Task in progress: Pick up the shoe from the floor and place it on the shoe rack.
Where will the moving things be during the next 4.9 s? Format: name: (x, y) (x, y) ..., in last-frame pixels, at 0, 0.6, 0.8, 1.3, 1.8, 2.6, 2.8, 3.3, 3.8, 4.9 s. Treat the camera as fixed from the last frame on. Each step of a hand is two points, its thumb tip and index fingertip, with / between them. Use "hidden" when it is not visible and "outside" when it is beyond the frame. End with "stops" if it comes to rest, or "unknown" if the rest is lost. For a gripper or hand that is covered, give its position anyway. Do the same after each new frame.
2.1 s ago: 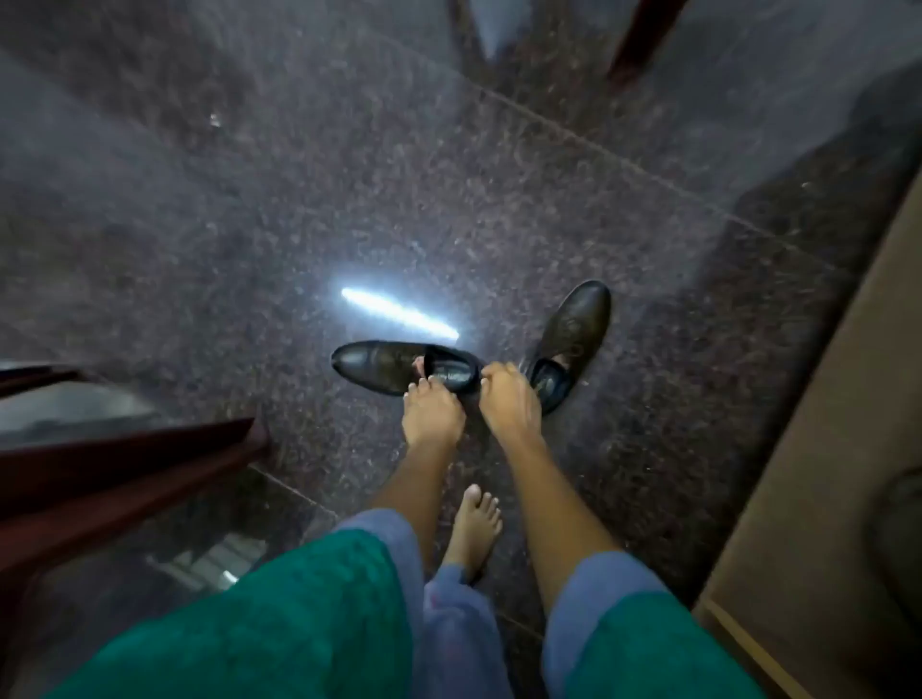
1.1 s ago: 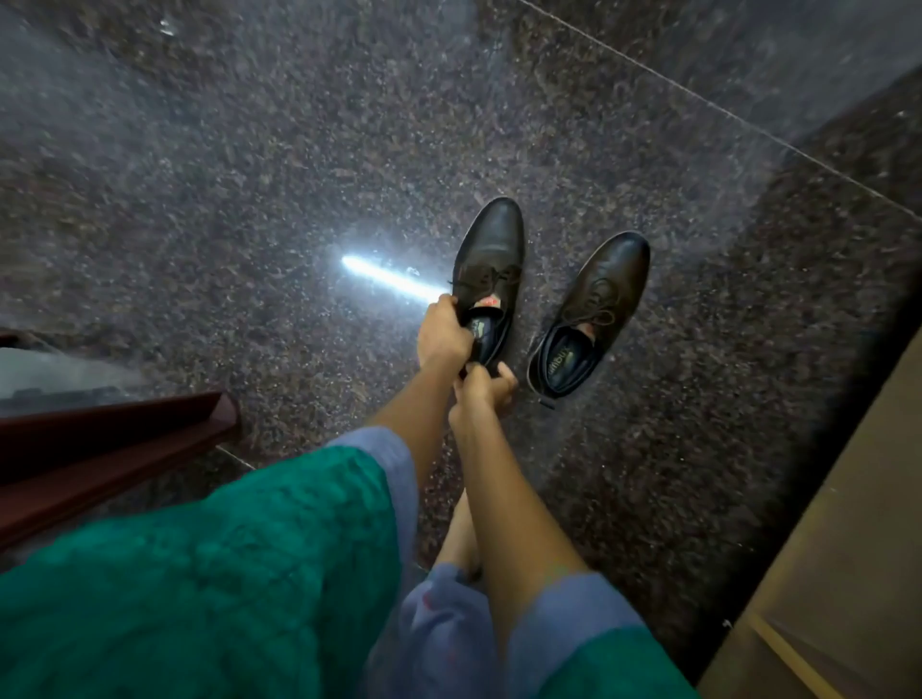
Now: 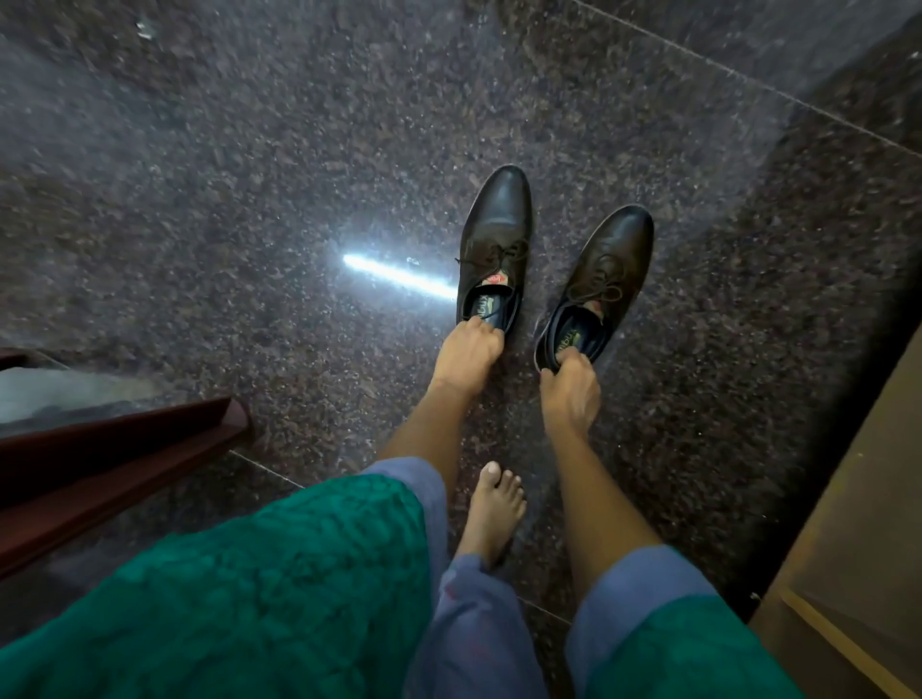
dark leather lace-up shoe: (494, 252) (525, 320) (630, 392) hidden hidden outside outside stops
dark leather lace-up shoe: (598, 291) (622, 391) (718, 507) hidden hidden outside outside stops
left hand: (477, 340)/(489, 333) (513, 433)/(523, 425) (598, 622)/(607, 591) unknown
right hand: (552, 368)/(564, 356) (569, 488)/(588, 475) outside/(693, 671) unknown

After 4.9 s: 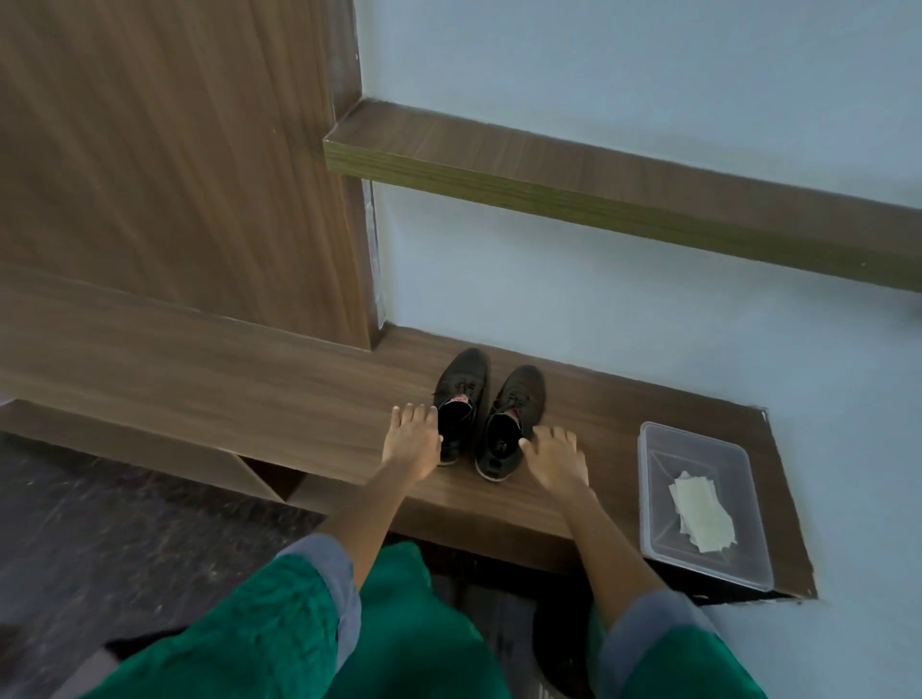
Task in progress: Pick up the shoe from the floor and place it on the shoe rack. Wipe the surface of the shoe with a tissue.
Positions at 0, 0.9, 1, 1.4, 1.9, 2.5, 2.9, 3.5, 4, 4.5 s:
dark leather lace-up shoe: (458, 404) (458, 404) (458, 404) (458, 404) (458, 404) (458, 404) (458, 404) (458, 404) (457, 401) (451, 435)
white tissue: (702, 512) (702, 512) (702, 512) (702, 512) (700, 509) (696, 492) (708, 499) (574, 482) (520, 470) (473, 458)
left hand: (439, 432)/(431, 400) (492, 435)/(497, 410) (494, 443)/(500, 418) (554, 513)/(566, 486) (664, 544)/(672, 536) (663, 521)/(667, 520) (684, 504)/(687, 506) (546, 496)/(556, 492) (429, 463)/(436, 452) (403, 494)/(416, 474)
right hand: (523, 436)/(534, 426) (508, 413)/(507, 404) (513, 419)/(511, 412) (582, 497)/(580, 490) (709, 561)/(711, 543) (705, 529)/(701, 532) (716, 521)/(708, 523) (551, 496)/(557, 485) (499, 501)/(502, 492) (447, 498)/(444, 488)

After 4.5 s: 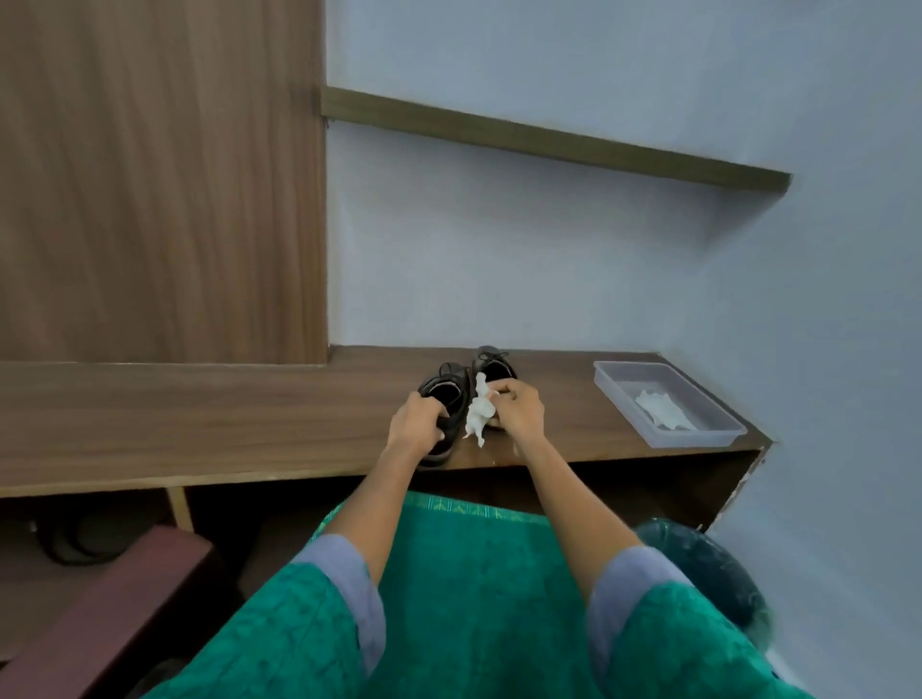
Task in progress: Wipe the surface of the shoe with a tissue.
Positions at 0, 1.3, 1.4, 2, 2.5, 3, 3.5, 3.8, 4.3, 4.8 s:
dark leather lace-up shoe: (447, 404) (414, 401) (412, 397) (424, 385) (427, 377) (427, 386) (419, 383) stops
white tissue: (480, 411) (411, 399) (393, 408) (400, 395) (402, 382) (427, 369) (432, 374) (435, 375) (423, 360) (454, 378)
left hand: (438, 430)/(443, 409) (383, 423)/(381, 412) (380, 423)/(384, 416) (387, 413)/(390, 407) (393, 395)/(394, 388) (390, 388)/(391, 379) (381, 408)/(394, 393) (383, 424)/(398, 405) stops
right hand: (495, 396)/(486, 391) (414, 416)/(403, 397) (406, 429)/(390, 408) (416, 413)/(394, 386) (419, 393)/(394, 370) (446, 375)/(430, 356) (449, 379)/(435, 363) (452, 383)/(440, 377) (438, 362)/(425, 359) (457, 374)/(457, 370)

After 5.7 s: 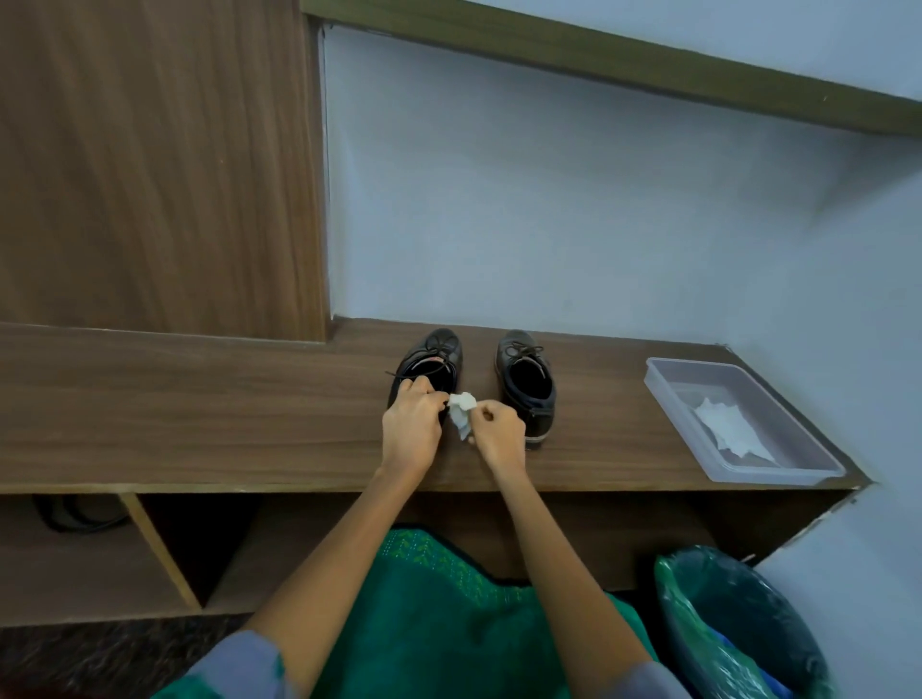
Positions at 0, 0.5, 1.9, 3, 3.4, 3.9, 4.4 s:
dark leather lace-up shoe: (429, 370) (436, 379) (436, 379) (474, 401) (474, 398) (483, 397) (482, 394)
dark leather lace-up shoe: (526, 383) (528, 376) (605, 394) stops
white tissue: (461, 412) (520, 414) (511, 355) (473, 350) (412, 370) (450, 391) (465, 393)
left hand: (432, 403)/(444, 393) (510, 384)/(511, 367) (498, 349)/(497, 344) (458, 359)/(466, 354) (405, 358)/(414, 355) (451, 387)/(450, 377) (468, 399)/(472, 392)
right hand: (472, 405)/(463, 416) (537, 418)/(530, 416) (514, 356)/(506, 342) (507, 449)/(528, 404) (508, 446)/(525, 405) (503, 436)/(524, 400) (494, 417)/(517, 378)

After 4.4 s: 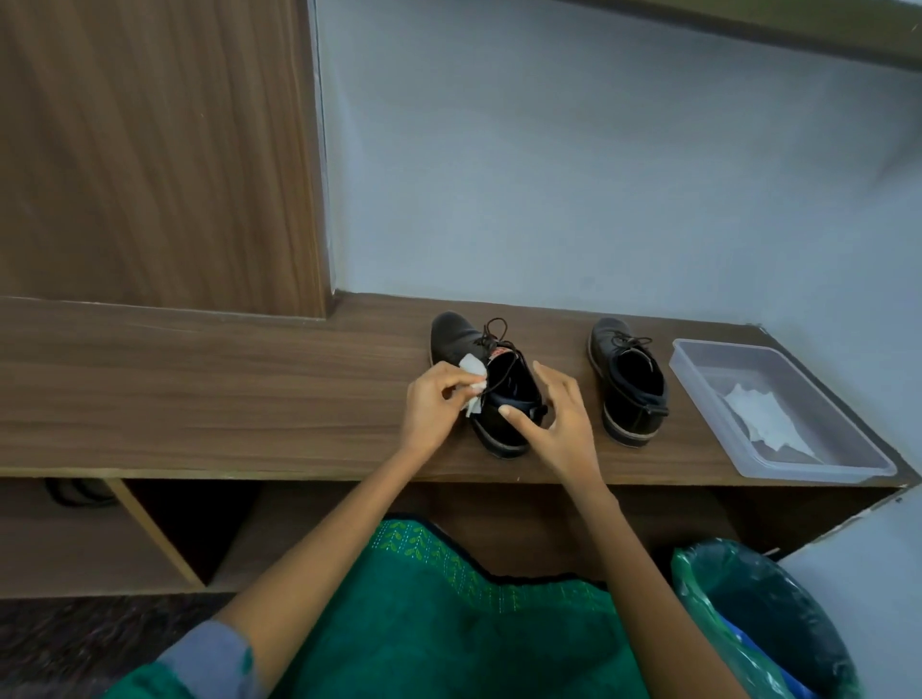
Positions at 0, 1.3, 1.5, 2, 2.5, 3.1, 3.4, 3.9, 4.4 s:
dark leather lace-up shoe: (490, 380) (493, 377) (492, 378) (490, 378) (478, 362) (488, 367) stops
white tissue: (473, 378) (459, 336) (449, 338) (476, 405) (498, 394) (494, 388) (513, 403) (517, 384) (550, 408)
left hand: (476, 384)/(480, 376) (442, 339)/(453, 332) (431, 350)/(439, 337) (470, 410)/(465, 406) (488, 391)/(498, 375) (479, 386)/(500, 377) (483, 405)/(498, 378) (478, 404)/(497, 376) (485, 404)/(502, 376)
right hand: (504, 405)/(531, 362) (509, 395)/(533, 368) (508, 395)/(534, 369) (507, 395)/(533, 372) (510, 383)/(499, 361) (518, 438)/(495, 407) (545, 454)/(514, 422) (531, 438)/(504, 408) (551, 456)/(532, 413)

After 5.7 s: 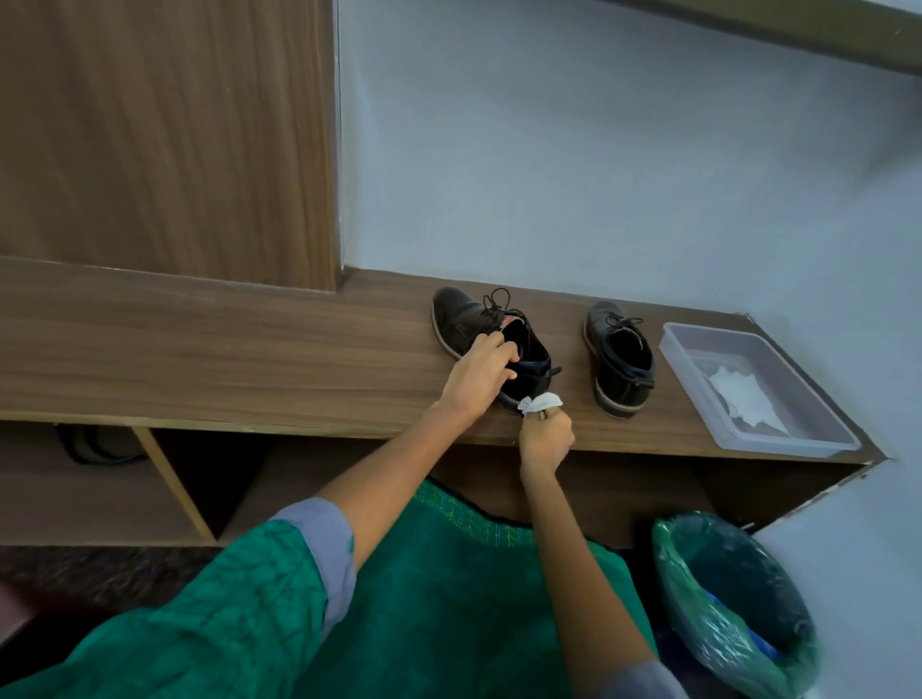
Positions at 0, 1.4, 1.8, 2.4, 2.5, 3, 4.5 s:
white tissue: (540, 404) (435, 330) (432, 314) (503, 392) (532, 421) (550, 398) (505, 389)
left hand: (510, 368)/(513, 352) (421, 328)/(418, 328) (423, 320)/(428, 322) (501, 398)/(499, 399) (526, 412)/(530, 416) (539, 388)/(538, 380) (492, 379)/(496, 373)
right hand: (535, 414)/(532, 414) (520, 371)/(544, 358) (523, 374)/(547, 361) (519, 371)/(542, 366) (520, 372)/(543, 366) (546, 403)/(540, 393) (512, 395)/(504, 384)

